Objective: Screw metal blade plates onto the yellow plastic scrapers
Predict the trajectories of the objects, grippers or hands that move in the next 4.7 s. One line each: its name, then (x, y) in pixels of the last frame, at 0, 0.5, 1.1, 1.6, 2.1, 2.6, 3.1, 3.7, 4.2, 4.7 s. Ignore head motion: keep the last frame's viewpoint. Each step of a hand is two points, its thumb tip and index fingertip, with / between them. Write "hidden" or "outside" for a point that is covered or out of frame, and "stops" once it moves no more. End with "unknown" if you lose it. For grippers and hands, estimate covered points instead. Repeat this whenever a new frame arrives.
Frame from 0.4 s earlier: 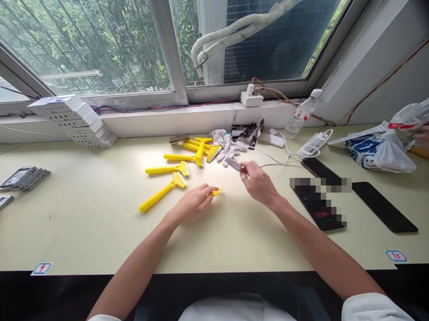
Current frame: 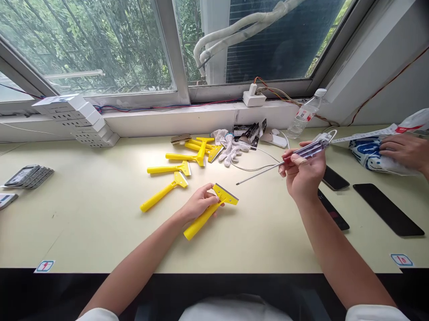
screwdriver with red and clear purple handle: (282, 163) (264, 175) (257, 173) (238, 168) (239, 172) (240, 172) stops
right hand: (291, 155)/(303, 147) (279, 164)/(283, 164) (264, 167)/(270, 162) (240, 147)/(252, 157) (245, 159)/(252, 164) (244, 157)/(253, 161) (247, 153)/(256, 157) (246, 149)/(253, 153) (248, 158)/(255, 154) (246, 166)/(248, 155)

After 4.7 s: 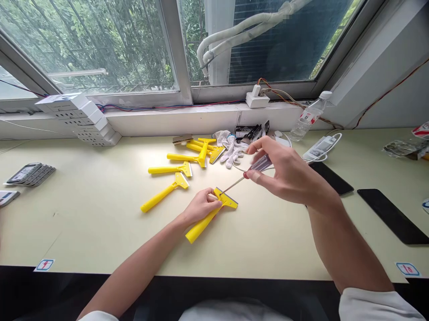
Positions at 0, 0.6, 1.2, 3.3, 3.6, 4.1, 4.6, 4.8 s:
screwdriver with red and clear purple handle: (246, 176) (249, 175) (249, 169) hidden (286, 168) (260, 173) (254, 174) (241, 168)
yellow plastic scraper: (210, 216) (210, 216) (212, 209) (196, 202) (203, 210) (207, 213) stops
thin metal blade: (228, 196) (228, 195) (230, 190) (196, 172) (212, 180) (219, 184) (218, 185) (215, 184)
yellow plastic clamp plate: (227, 200) (227, 199) (228, 194) (196, 176) (212, 185) (219, 189) (218, 189) (214, 187)
left hand: (224, 203)/(218, 200) (223, 203)/(219, 200) (226, 197)/(221, 194) (205, 182)/(205, 182) (218, 192)/(216, 196) (224, 197)/(225, 197) (223, 196)/(224, 197) (221, 194)/(219, 196)
right hand: (250, 170)/(252, 159) (254, 159)/(257, 157) (254, 163)/(256, 154) (234, 177)/(244, 178) (324, 112)/(323, 133) (303, 128)/(291, 152) (289, 132)/(279, 156) (245, 143)/(251, 158)

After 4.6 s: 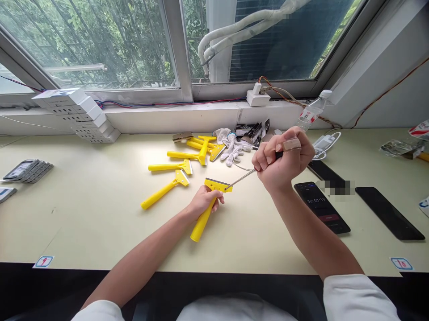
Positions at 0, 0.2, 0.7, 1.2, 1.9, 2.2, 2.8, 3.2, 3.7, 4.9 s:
screwdriver with red and clear purple handle: (256, 169) (243, 164) (252, 167) (251, 165) (254, 162) (263, 167) (288, 161) (282, 181) (276, 190) (274, 187)
yellow plastic scraper: (206, 210) (207, 209) (206, 209) (206, 208) (206, 205) (212, 199) (215, 196) (213, 197) (214, 191) (224, 192)
thin metal blade: (219, 182) (215, 181) (215, 180) (213, 180) (215, 178) (229, 179) (233, 180) (234, 182) hidden (235, 181)
yellow plastic clamp plate: (218, 186) (214, 185) (214, 184) (213, 183) (215, 182) (226, 180) (229, 180) (228, 180) (234, 183) (233, 196)
left hand: (224, 194)/(224, 194) (221, 191)/(219, 194) (221, 190)/(218, 193) (219, 190)/(217, 192) (221, 189)/(219, 192) (230, 187)/(227, 187) (232, 188)/(231, 187) (231, 188)/(231, 187) (231, 179)/(229, 184) (232, 201)/(227, 201)
right hand: (292, 128)/(281, 153) (247, 139)/(252, 154) (259, 163)/(257, 157) (261, 149)/(262, 147) (261, 155)/(258, 144) (269, 162)/(265, 146) (297, 148)/(304, 150) (292, 181)/(292, 183) (283, 197)/(282, 192) (237, 199)/(230, 201)

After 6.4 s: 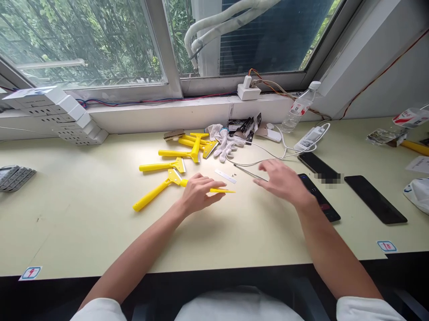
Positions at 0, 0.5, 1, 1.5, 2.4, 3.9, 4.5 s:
screwdriver with red and clear purple handle: (263, 180) (272, 167) (254, 180) (255, 180) (258, 159) (266, 182) (267, 183)
yellow plastic scraper: (208, 188) (198, 190) (199, 191) (198, 192) (211, 193) (208, 191) (200, 198)
yellow plastic clamp plate: (223, 191) (200, 166) (201, 167) (201, 168) (217, 172) (218, 171) (216, 181)
left hand: (223, 193)/(225, 187) (207, 173)/(204, 177) (209, 173)/(207, 179) (209, 173)/(206, 178) (225, 178)/(220, 180) (221, 178)/(219, 179) (221, 190)/(209, 171)
right hand: (256, 180)/(259, 174) (277, 174)/(271, 165) (263, 185)/(254, 180) (263, 184)/(253, 180) (258, 158)/(264, 149) (256, 156)/(255, 155) (236, 186)/(229, 184)

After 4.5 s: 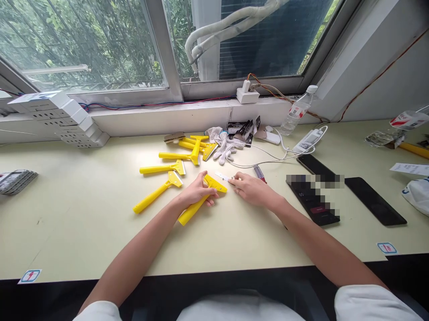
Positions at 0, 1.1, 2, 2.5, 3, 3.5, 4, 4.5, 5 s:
screwdriver with red and clear purple handle: (264, 182) (264, 182) (264, 182) (264, 182) (264, 182) (267, 190) (271, 164) (238, 168) (230, 170)
yellow plastic scraper: (200, 201) (204, 207) (196, 193) (203, 186) (198, 191) stops
yellow plastic scraper: (158, 193) (158, 193) (158, 193) (158, 193) (158, 193) (157, 194) (194, 234) (206, 216) (207, 214)
yellow plastic clamp plate: (216, 184) (219, 186) (214, 181) (225, 179) (220, 177) stops
left hand: (220, 192)/(209, 173) (226, 196)/(222, 196) (209, 187)/(212, 181) (216, 182)/(221, 174) (209, 187)/(207, 185) (172, 187)/(171, 180) (209, 215)/(211, 211) (224, 205)/(224, 204) (222, 205)/(221, 204)
right hand: (235, 188)/(228, 186) (230, 191)/(232, 194) (225, 177)/(226, 180) (233, 181)/(228, 174) (238, 176)/(236, 176) (259, 177)/(268, 175) (285, 149)/(282, 142) (244, 154)/(251, 144) (237, 159)/(242, 150)

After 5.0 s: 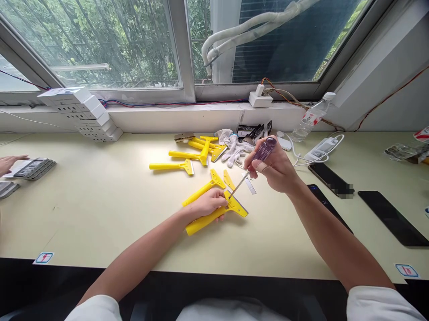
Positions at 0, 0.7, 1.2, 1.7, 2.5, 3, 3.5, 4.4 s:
screwdriver with red and clear purple handle: (249, 171) (255, 179) (260, 179) (252, 179) (292, 158) (293, 155) stops
yellow plastic scraper: (214, 214) (215, 216) (215, 215) (215, 215) (245, 196) (248, 194) stops
left hand: (229, 206)/(228, 206) (231, 205)/(228, 206) (231, 205)/(231, 205) (231, 205)/(231, 204) (255, 187)/(254, 187) (258, 183)/(257, 184) stops
right hand: (251, 161)/(255, 152) (256, 162)/(273, 168) (267, 167)/(274, 169) (269, 173)/(260, 171) (295, 144)/(301, 135) (298, 143)/(294, 139) (298, 149)/(299, 139) (294, 150)/(299, 142)

